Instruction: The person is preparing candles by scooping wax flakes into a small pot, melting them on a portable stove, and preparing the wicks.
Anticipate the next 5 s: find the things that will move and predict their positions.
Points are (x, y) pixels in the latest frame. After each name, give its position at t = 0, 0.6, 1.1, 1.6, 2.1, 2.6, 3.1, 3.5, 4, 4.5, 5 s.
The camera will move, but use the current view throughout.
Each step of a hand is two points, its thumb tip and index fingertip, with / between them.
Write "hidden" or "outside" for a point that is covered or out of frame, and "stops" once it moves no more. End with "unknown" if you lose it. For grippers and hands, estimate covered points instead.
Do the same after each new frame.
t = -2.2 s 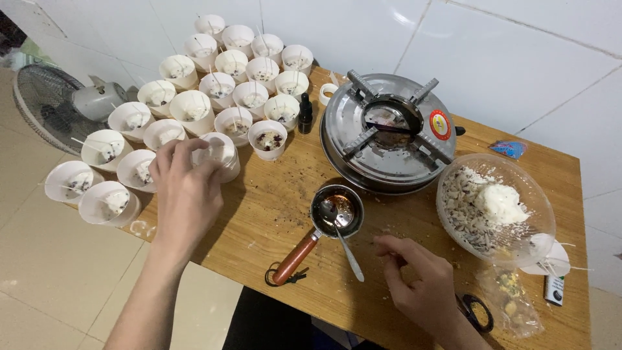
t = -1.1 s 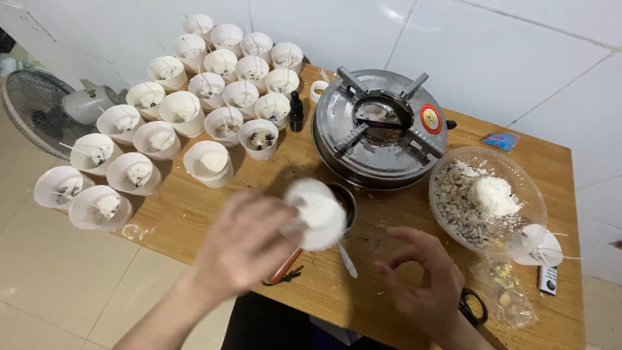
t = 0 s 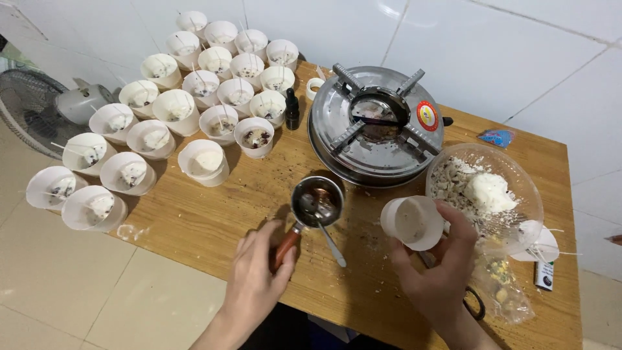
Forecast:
small translucent plastic cup: (412, 223) (366, 239) (368, 245) stops
small steel pot with wooden handle: (314, 208) (256, 189) stops
metal spoon: (326, 234) (268, 206) (266, 213) stops
left hand: (292, 251)/(280, 225) (241, 233)/(218, 208) (237, 234)/(213, 215) (267, 304)/(275, 286) (423, 193)/(430, 223) (421, 221)/(420, 225) (417, 217)/(406, 241) (429, 238)/(425, 241) (434, 246)/(426, 248) (428, 234)/(404, 238) (412, 211)/(415, 213)
right hand: (390, 242)/(438, 208) (356, 265)/(372, 214) (356, 261)/(386, 212) (377, 257)/(386, 242) (442, 234)/(446, 223) (421, 235)/(433, 223) (404, 242)/(423, 228) (419, 241)/(426, 234) (437, 248)/(428, 243) (420, 242)/(418, 248) (421, 233)/(420, 234)

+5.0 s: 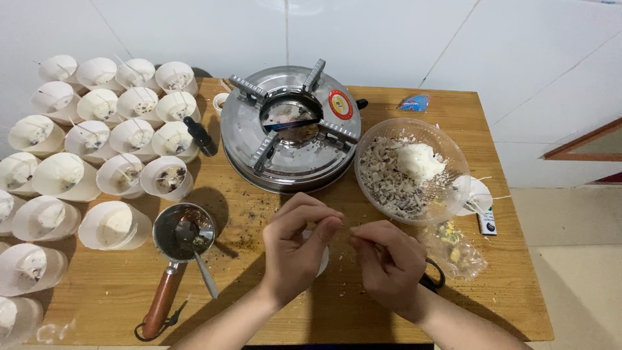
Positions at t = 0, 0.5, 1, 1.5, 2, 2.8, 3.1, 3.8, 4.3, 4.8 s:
white candle wick with metal tab: hidden hidden hidden hidden hidden hidden hidden (480, 190) (482, 190) (389, 236)
left hand: (337, 218)/(341, 218) (338, 223)/(318, 242) (321, 214)/(320, 241) (322, 214)/(319, 242) (317, 216)/(308, 245) (332, 235)/(319, 257) (338, 238)/(325, 256) (340, 232)/(326, 253) (357, 244)/(349, 231) (370, 250)/(374, 236)
right hand: (355, 234)/(353, 236) (354, 253)/(356, 257) (352, 241)/(351, 237) (350, 240)/(358, 249) (354, 242)/(355, 247) (358, 245)/(358, 246) (463, 239)/(439, 249) (485, 176)/(481, 178) (490, 181)/(504, 168) (405, 230)/(421, 219)

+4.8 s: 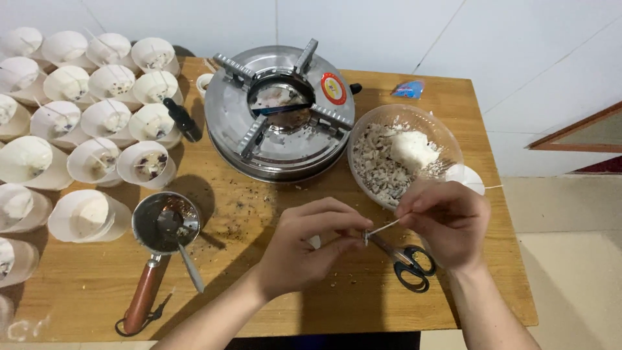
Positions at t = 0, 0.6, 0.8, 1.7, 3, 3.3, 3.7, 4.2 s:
white candle wick with metal tab: (385, 227) (387, 226) (387, 224) (392, 227) (395, 227) (395, 223) (400, 216) (481, 191)
left hand: (365, 241)/(370, 226) (362, 231)/(364, 218) (363, 230)/(366, 219) (367, 239)/(366, 222) (356, 224)/(354, 223) (355, 224)/(354, 223) (354, 222)/(354, 224) (376, 207)/(378, 206)
right hand: (400, 220)/(418, 209) (367, 236)/(369, 222) (367, 229)/(368, 220) (369, 230)/(371, 225) (375, 224)/(379, 221) (378, 223)/(380, 220) (383, 217)/(383, 216) (448, 185)/(449, 186)

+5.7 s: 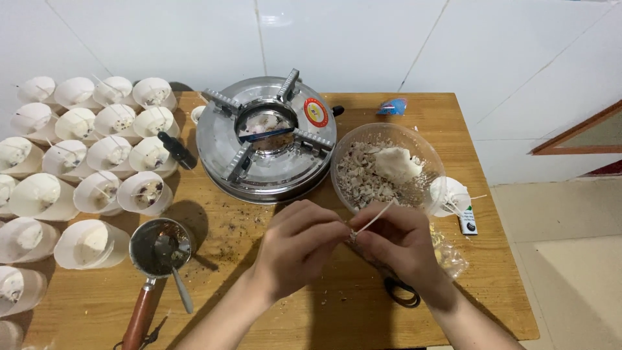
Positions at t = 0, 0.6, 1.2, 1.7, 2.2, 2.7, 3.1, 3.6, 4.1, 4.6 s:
white candle wick with metal tab: (373, 219) (365, 223) (363, 229) (417, 199) (390, 216) (361, 243) (351, 249) (360, 246) (379, 236) (390, 227)
left hand: (341, 230)/(346, 232) (341, 236)/(346, 226) (345, 242)/(347, 236) (372, 194)/(381, 196) (373, 193)/(385, 185) (362, 216)/(366, 213) (354, 219)/(359, 220) (352, 216)/(353, 214) (351, 217)/(350, 219) (360, 233)/(363, 211)
right hand: (359, 236)/(353, 230) (353, 241)/(346, 235) (352, 247)/(354, 245) (402, 197)/(402, 192) (393, 202)/(393, 197) (365, 219)/(366, 217) (361, 222)/(363, 223) (355, 237)/(357, 231) (362, 227)/(370, 223) (368, 226)/(373, 220)

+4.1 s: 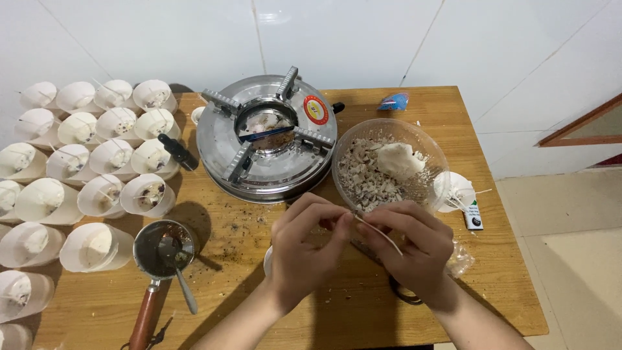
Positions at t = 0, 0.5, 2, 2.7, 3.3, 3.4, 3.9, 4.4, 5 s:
white candle wick with metal tab: (379, 233) (390, 224) (386, 217) (383, 219) (382, 220) (382, 219) (386, 217) stops
left hand: (350, 214)/(348, 217) (359, 230)/(361, 208) (358, 224)/(359, 212) stops
right hand: (361, 225)/(370, 220) (367, 223)/(372, 217) (395, 216)/(385, 217) (407, 217)/(392, 210) (404, 217)/(394, 220) (405, 215)/(394, 219) (391, 216)/(387, 217) (376, 220)/(380, 212) (379, 214)/(379, 214)

